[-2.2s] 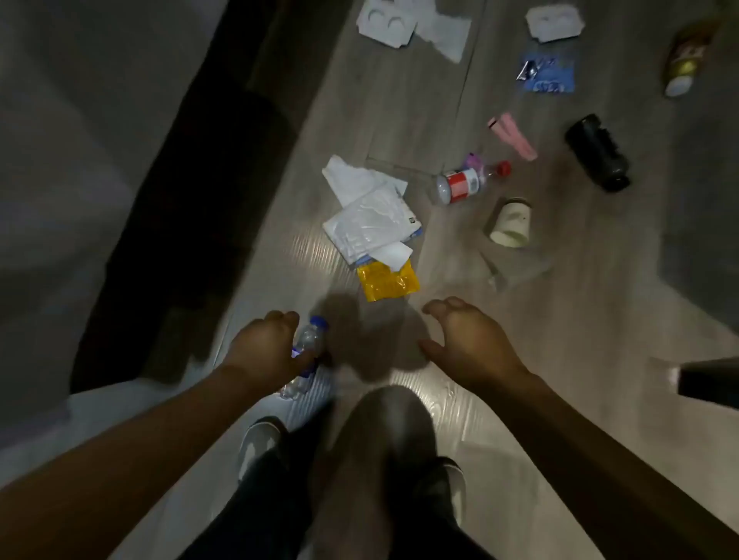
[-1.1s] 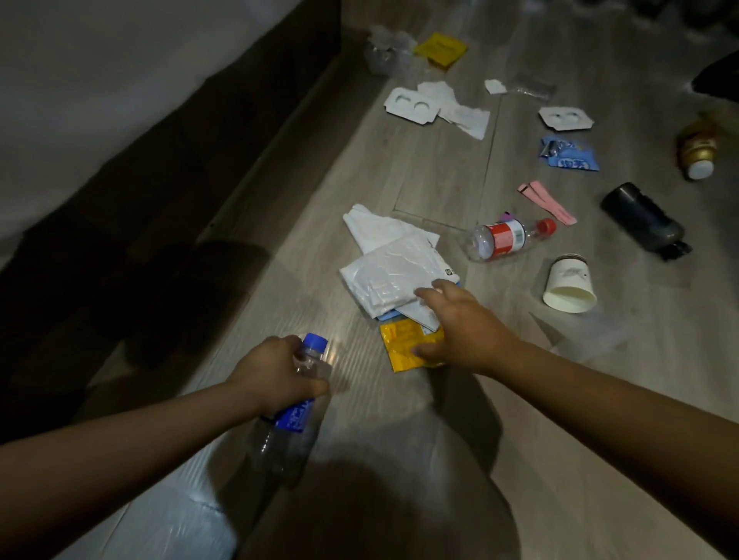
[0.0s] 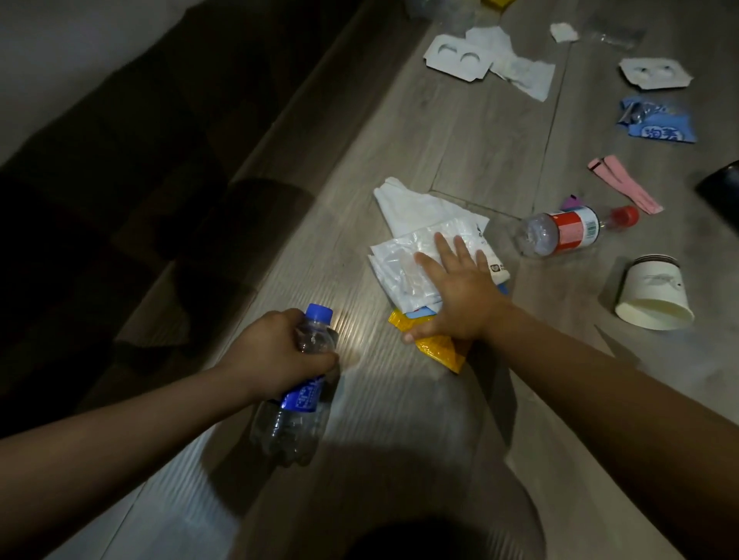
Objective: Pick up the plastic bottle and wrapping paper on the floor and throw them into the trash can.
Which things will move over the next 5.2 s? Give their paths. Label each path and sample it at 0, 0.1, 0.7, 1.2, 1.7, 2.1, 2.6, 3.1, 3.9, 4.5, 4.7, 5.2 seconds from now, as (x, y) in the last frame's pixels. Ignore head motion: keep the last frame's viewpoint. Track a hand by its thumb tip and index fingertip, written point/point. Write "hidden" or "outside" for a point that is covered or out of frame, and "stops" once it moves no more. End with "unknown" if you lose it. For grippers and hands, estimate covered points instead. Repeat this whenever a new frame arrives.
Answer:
clear plastic bottle with blue cap and label: (303, 387) (301, 384) (308, 374) (302, 376) (310, 347) (377, 185) (388, 159) hidden hidden hidden hidden hidden
bunch of white and yellow wrappers: (433, 283) (432, 282) (418, 281) (431, 272) (479, 252) (662, 140) outside hidden hidden hidden hidden hidden
left hand: (335, 351)/(318, 328) (335, 349)/(317, 327) (340, 339)/(322, 318) (339, 340)/(314, 319) (351, 303)/(322, 283) (429, 135)/(393, 119) (460, 85)/(392, 74) unknown
right hand: (406, 336)/(419, 250) (407, 341)/(418, 249) (414, 302)/(416, 247) (430, 277)/(438, 277) (477, 251)/(482, 255) (666, 127)/(657, 142) outside unknown

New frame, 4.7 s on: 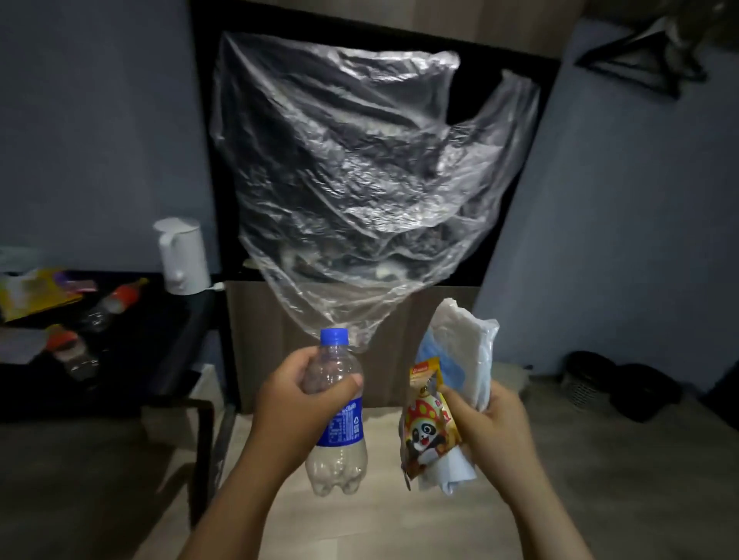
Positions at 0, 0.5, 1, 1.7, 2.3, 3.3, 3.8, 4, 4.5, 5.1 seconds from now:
clear plastic bottle with blue cap and label: (336, 415) (644, 419) (691, 380) (674, 319) (700, 298) (674, 275) (656, 293) (640, 310) (610, 341) (601, 349)
bunch of white and yellow wrappers: (447, 395) (692, 438) outside outside outside (706, 332) (673, 348) (652, 362) (621, 390) (593, 389)
left hand: (358, 387)/(342, 360) (660, 401)/(639, 372) (712, 370)/(702, 351) (690, 313)/(685, 301) (715, 293)/(705, 284) (680, 275)/(675, 268) (657, 294)/(651, 288) (642, 312)/(637, 305) (613, 345)/(610, 338) (605, 352)/(601, 346)
right hand: (439, 390)/(443, 405) outside outside outside outside (719, 296)/(722, 303) (684, 314)/(686, 317) (662, 330)/(666, 333) (628, 359)/(630, 364) (611, 364)/(612, 369)

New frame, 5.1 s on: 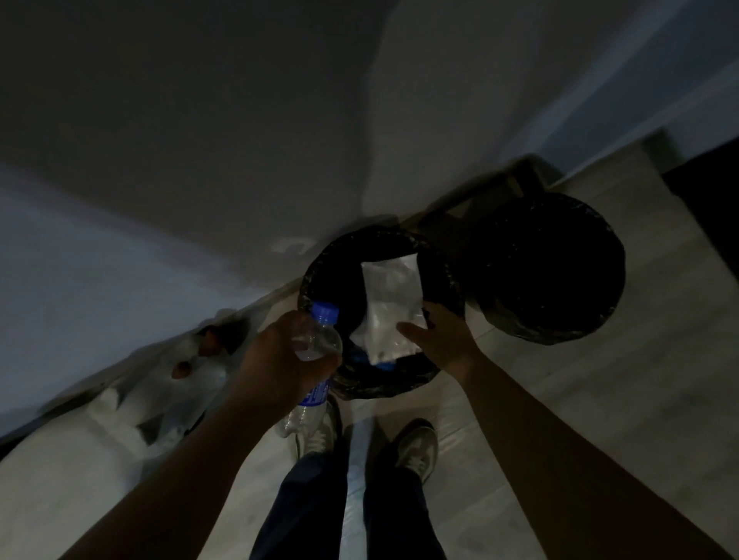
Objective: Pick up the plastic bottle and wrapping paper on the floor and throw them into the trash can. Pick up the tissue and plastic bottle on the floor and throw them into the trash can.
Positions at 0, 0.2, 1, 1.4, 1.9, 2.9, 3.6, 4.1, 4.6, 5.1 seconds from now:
clear plastic bottle with blue cap and label: (312, 375) (329, 366) (562, 273) (644, 259) hidden hidden hidden hidden hidden hidden
bunch of white and yellow wrappers: (390, 309) (380, 292) (380, 292) (380, 292) (380, 292) (380, 292) (380, 292) hidden hidden hidden
left hand: (337, 361)/(326, 330) (356, 356)/(345, 327) (573, 275)/(549, 244) (568, 280)/(553, 258) (587, 328)/(579, 298) unknown
right hand: (398, 323)/(416, 304) (426, 338)/(430, 329) (618, 386)/(615, 373) (629, 399)/(626, 385) (658, 398)/(654, 375) unknown

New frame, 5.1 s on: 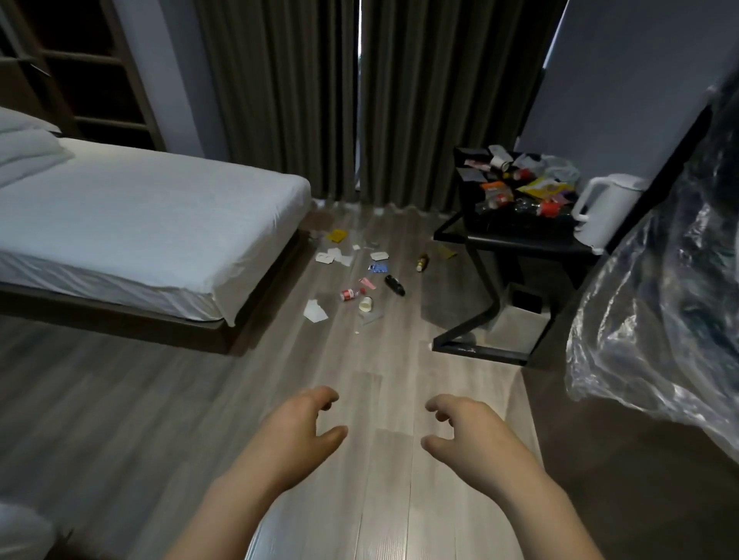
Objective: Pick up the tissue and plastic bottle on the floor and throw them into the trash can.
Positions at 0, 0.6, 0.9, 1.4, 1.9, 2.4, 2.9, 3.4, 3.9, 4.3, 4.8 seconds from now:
white paper tissue: (314, 311) (314, 311) (314, 311) (314, 311) (314, 311) (314, 311) (314, 311) (314, 311) (311, 306) (327, 308) (339, 316)
left hand: (348, 421)/(343, 388) (298, 268)/(297, 257) (292, 245)/(291, 238) (307, 205)/(305, 202) (313, 197)/(312, 197) (318, 219)/(316, 219) (327, 278)/(324, 276) (330, 312)/(330, 309) (329, 314)/(328, 309) (338, 320)/(342, 312) (333, 310)/(334, 307)
right hand: (424, 431)/(422, 396) (347, 275)/(353, 263) (339, 250)/(346, 243) (348, 211)/(353, 208) (348, 202)/(353, 202) (348, 219)/(353, 219) (354, 275)/(357, 273) (346, 309)/(346, 310) (357, 312)/(359, 308) (358, 321)/(362, 314) (347, 316)/(346, 308)

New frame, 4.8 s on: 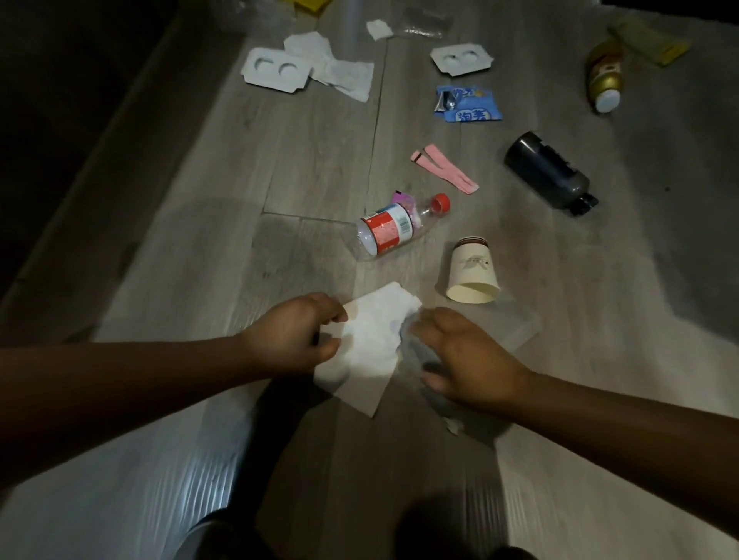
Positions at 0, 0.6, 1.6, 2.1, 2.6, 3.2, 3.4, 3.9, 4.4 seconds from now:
white paper tissue: (369, 344) (394, 386) (425, 404) (434, 403) (493, 370) (489, 367) (490, 369) (495, 355) (564, 302)
translucent plastic wrapper: (502, 323) (502, 323) (502, 323) (502, 323) (502, 323) (502, 323) (502, 323) (484, 312) (558, 257)
left hand: (342, 339)/(346, 316) (311, 338)/(311, 320) (360, 348)/(360, 333) (358, 342)/(360, 327) (362, 336)/(363, 319) (360, 339)/(361, 329) (370, 342)/(371, 330) (361, 334)/(359, 323) (372, 330)/(373, 320)
right hand: (413, 370)/(402, 319) (400, 411)/(380, 351) (433, 447)/(457, 368) (464, 405)/(460, 397) (504, 354)/(555, 302) (503, 365)/(572, 343) (511, 392)/(586, 380) (474, 345)/(539, 302) (559, 279)/(606, 254)

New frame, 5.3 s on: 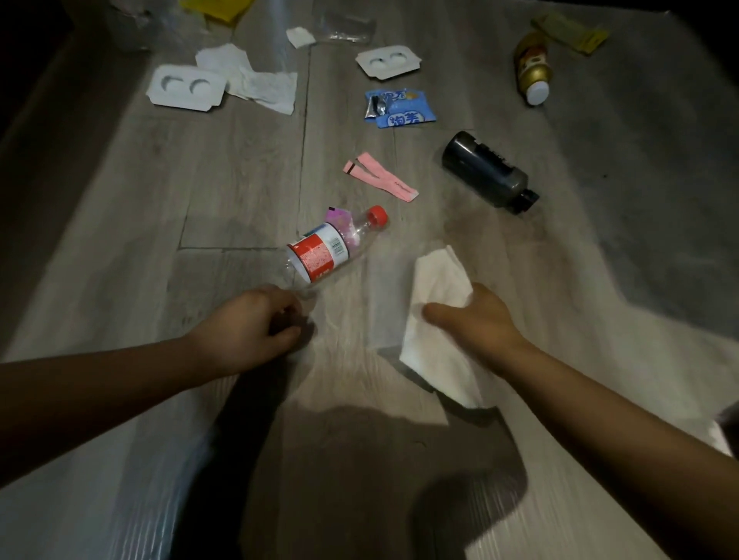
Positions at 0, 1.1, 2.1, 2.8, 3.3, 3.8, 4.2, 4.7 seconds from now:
white paper tissue: (445, 326) (499, 398) (462, 322) hidden hidden hidden hidden hidden
translucent plastic wrapper: (398, 306) (477, 385) (418, 228) hidden hidden hidden hidden hidden
clear plastic bottle with red cap and label: (324, 249) (346, 250) (347, 241) hidden hidden hidden hidden hidden
left hand: (300, 331)/(301, 318) (341, 275)/(340, 230) (351, 271)/(339, 233) unknown
right hand: (421, 304)/(446, 282) (472, 400)/(491, 344) (445, 328)/(457, 287) unknown

